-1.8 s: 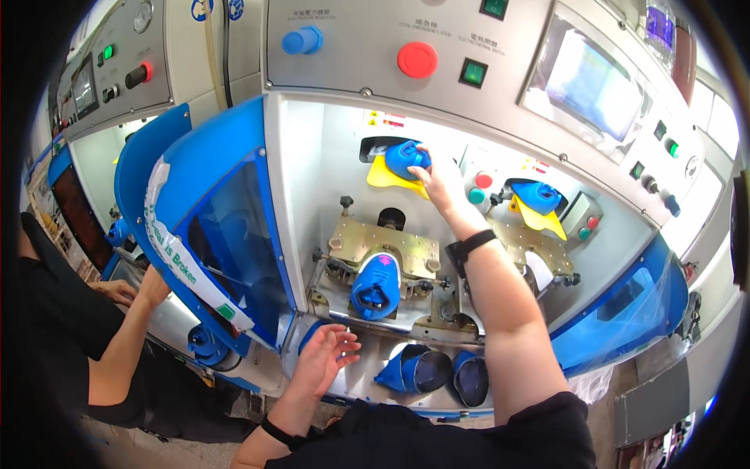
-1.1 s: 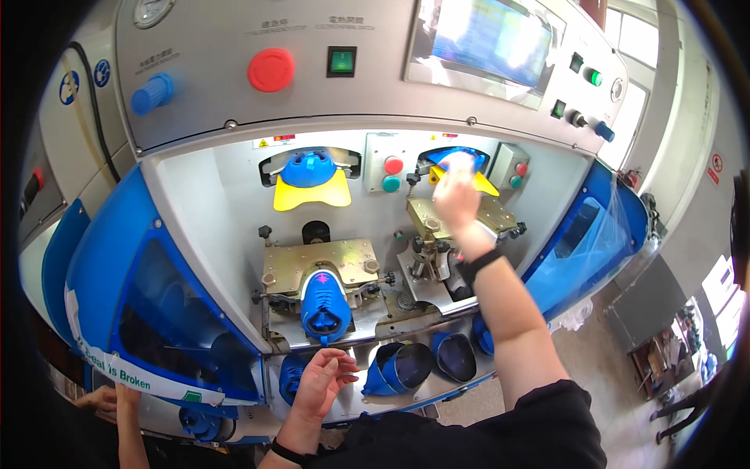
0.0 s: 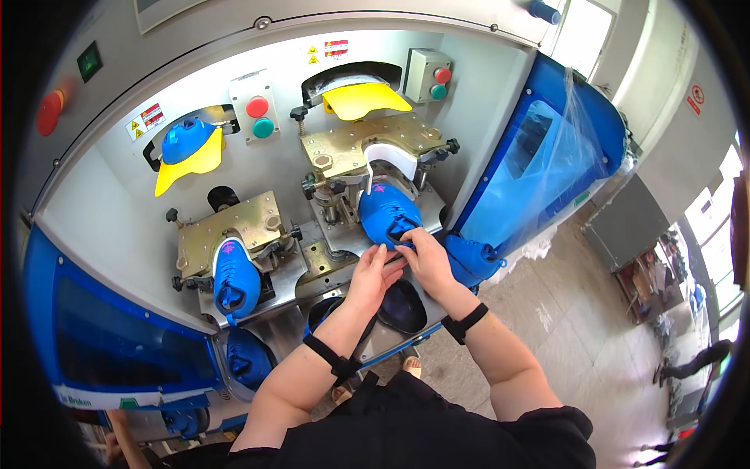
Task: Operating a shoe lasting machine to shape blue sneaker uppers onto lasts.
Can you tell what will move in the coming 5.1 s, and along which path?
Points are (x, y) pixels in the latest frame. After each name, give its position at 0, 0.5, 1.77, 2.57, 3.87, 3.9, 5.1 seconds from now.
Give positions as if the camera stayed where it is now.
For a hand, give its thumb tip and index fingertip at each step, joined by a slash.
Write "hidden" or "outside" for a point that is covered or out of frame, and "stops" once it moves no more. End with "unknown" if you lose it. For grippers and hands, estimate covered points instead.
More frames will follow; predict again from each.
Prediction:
blue sneaker upper: (402, 307) (402, 307) (402, 307) (402, 307) (372, 275) (372, 264) (268, 324)
left hand: (382, 248)/(386, 247) (385, 227)/(381, 242) (385, 226)/(384, 245) (384, 230)/(385, 252) (339, 275)/(360, 268) (342, 275)/(361, 266) (279, 358)/(248, 324)
right hand: (401, 248)/(408, 239) (405, 243)/(408, 232) (390, 220)/(384, 210) (388, 223)/(380, 211) (398, 312)/(399, 312) (400, 317)/(405, 313) (413, 372)/(406, 374)

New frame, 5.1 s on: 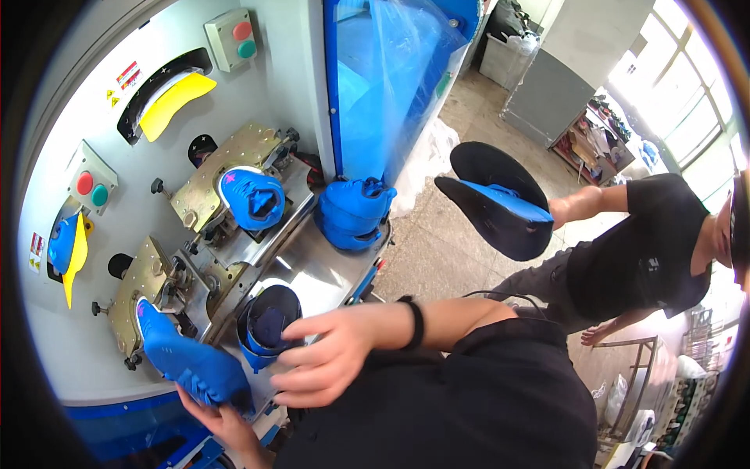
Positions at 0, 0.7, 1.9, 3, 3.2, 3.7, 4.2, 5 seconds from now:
blue sneaker upper: (197, 367) (220, 403) hidden (156, 104) (157, 99) stops
blue sneaker upper: (497, 200) (451, 218) (244, 280) (183, 368) (188, 380) (183, 374) (172, 375) (187, 460)
left hand: (219, 394)/(182, 377) (228, 431)/(207, 423) (221, 296)/(243, 266) (192, 398)/(193, 370) (202, 416)/(202, 388) (193, 409)/(201, 374) (181, 419)/(175, 377) (194, 416)/(201, 397)
right hand: (301, 377)/(288, 387) (489, 209)/(486, 188) (288, 225)/(285, 216) (160, 108)/(175, 76) (163, 86)/(179, 57) (229, 86)/(221, 75) (214, 381)/(186, 353) (219, 382)/(211, 379)

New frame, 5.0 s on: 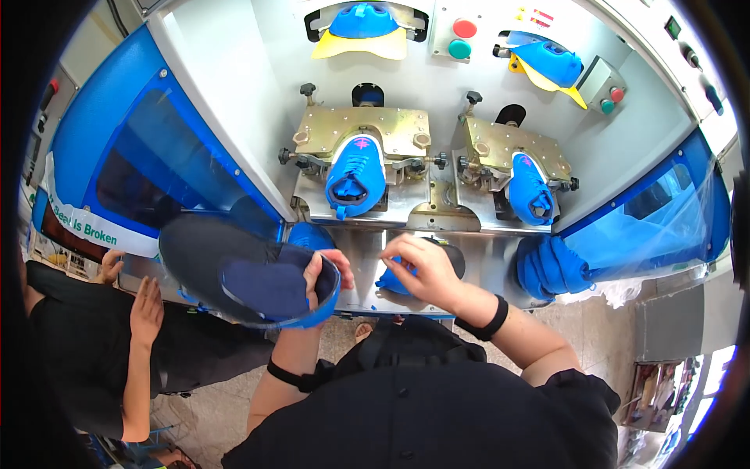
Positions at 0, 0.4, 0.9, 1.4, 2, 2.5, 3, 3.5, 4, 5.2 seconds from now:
blue sneaker upper: (363, 22) (363, 22) (363, 22) (363, 22) (366, 20) (360, 196) (361, 173) (360, 172) (361, 172) hidden
blue sneaker upper: (356, 176) (359, 182) (299, 253) hidden hidden (298, 258) stops
blue sneaker upper: (250, 271) (255, 245) (196, 346) (308, 256) (295, 217) (316, 232) (313, 207) (312, 200) (303, 195) (358, 119)
left hand: (314, 255)/(340, 252) (306, 234)/(333, 238) (264, 305)/(291, 310) (290, 304)/(294, 272) (314, 243)/(339, 227) (331, 250)/(336, 240) (326, 226)/(338, 215) (318, 224)/(334, 217) (310, 232)/(323, 223) (357, 183)/(343, 162)
right hand: (387, 265)/(385, 256) (362, 234)/(358, 213) (316, 299)/(301, 282) (356, 140)/(357, 124) (369, 24)/(381, 13) (356, 245)/(363, 232) (352, 212)/(363, 205) (349, 209)/(361, 204) (347, 210)/(360, 204) (386, 217)/(373, 193)

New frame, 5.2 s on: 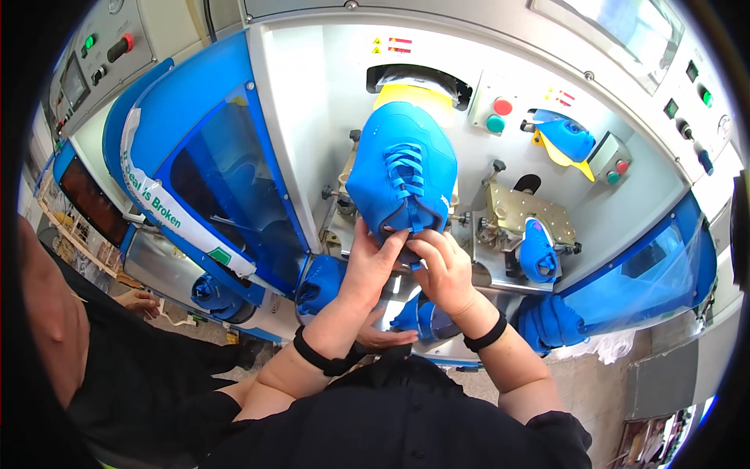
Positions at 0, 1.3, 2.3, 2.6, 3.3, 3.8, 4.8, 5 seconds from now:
blue sneaker upper: (537, 251) (537, 251) (537, 251) (537, 251) (393, 297) (426, 325) (502, 314) (501, 324)
blue sneaker upper: (402, 172) (410, 85) stops
blue sneaker upper: (424, 319) (424, 319) (442, 309) (452, 296) (502, 336) (502, 354) (492, 363) (493, 356)
left hand: (401, 227)/(388, 208) (371, 307)/(369, 301) (414, 290)/(428, 296) (433, 283)/(435, 270) (397, 299)/(397, 282) (438, 312)/(436, 313) (498, 306)/(490, 322) (497, 305)/(493, 318)
right hand: (419, 260)/(415, 238) (477, 157)/(489, 126) (480, 311)/(462, 306) (506, 308)/(479, 292) (436, 321)/(435, 313) (486, 342)/(499, 341) (527, 356)/(544, 345) (530, 370)/(533, 362)

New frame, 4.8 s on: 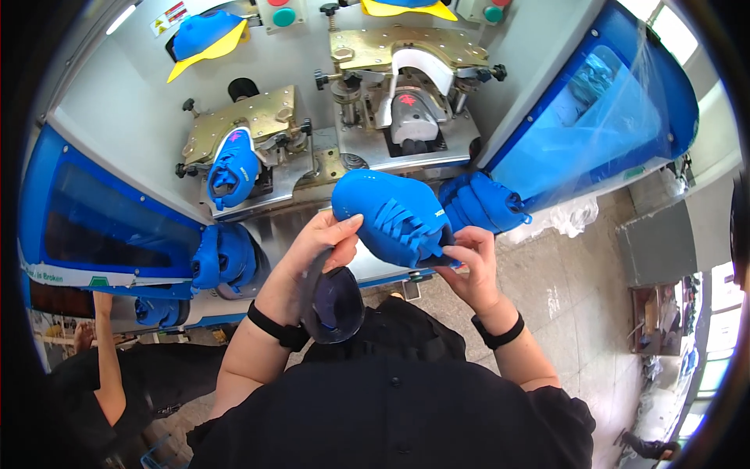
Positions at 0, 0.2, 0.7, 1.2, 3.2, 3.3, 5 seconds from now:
blue sneaker upper: (393, 216) (395, 228) (493, 195) (500, 197) stops
blue sneaker upper: (407, 4) (407, 4) (407, 4) (407, 4) (414, 135) (414, 135) (412, 143)
blue sneaker upper: (332, 299) (328, 289) (359, 267) (313, 267) (430, 251) (430, 251) (417, 249)
left hand: (354, 215)/(351, 236) (354, 213)/(356, 230) (360, 188)/(386, 196) (284, 200)/(314, 192) (409, 173)/(421, 186) (408, 172)/(421, 185) (396, 172)/(412, 195)
right hand: (440, 260)/(449, 245) (446, 279)/(438, 271) (513, 215)/(527, 213) (411, 259)/(415, 215) (406, 158)/(401, 139) (406, 156)/(401, 137) (405, 140)/(409, 113)

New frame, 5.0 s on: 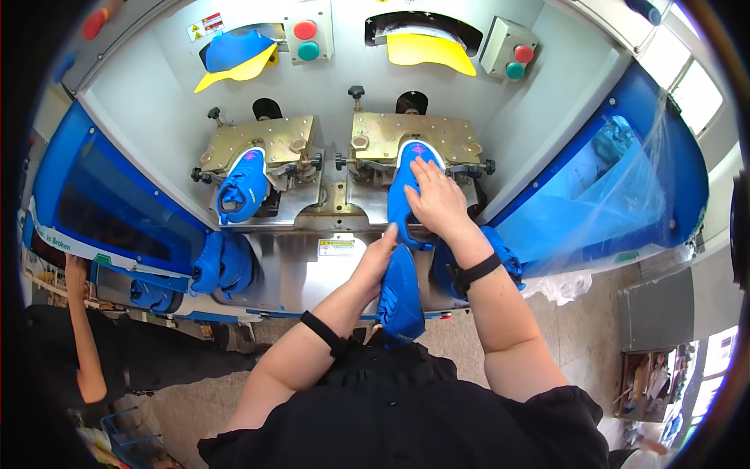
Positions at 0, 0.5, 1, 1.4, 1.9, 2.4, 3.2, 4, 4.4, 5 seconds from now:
blue sneaker upper: (401, 295) (350, 223) (429, 38) (421, 29) stops
left hand: (393, 219)/(406, 243) (294, 191)/(333, 190) (283, 223)/(316, 231) (259, 252)/(288, 260) (286, 259)/(304, 268) (269, 268)/(282, 268) (236, 205)/(252, 212) (235, 203)/(251, 215) (223, 195)/(238, 203) (210, 198)/(226, 201)
right hand: (409, 188)/(418, 161) (395, 292)/(369, 283) (450, 57)/(451, 40) (491, 82)/(506, 66) (464, 120)/(461, 106) (368, 293)/(362, 293) (355, 323)/(335, 295) (352, 327)/(335, 295) (347, 315)/(334, 296) (379, 311)/(378, 304)

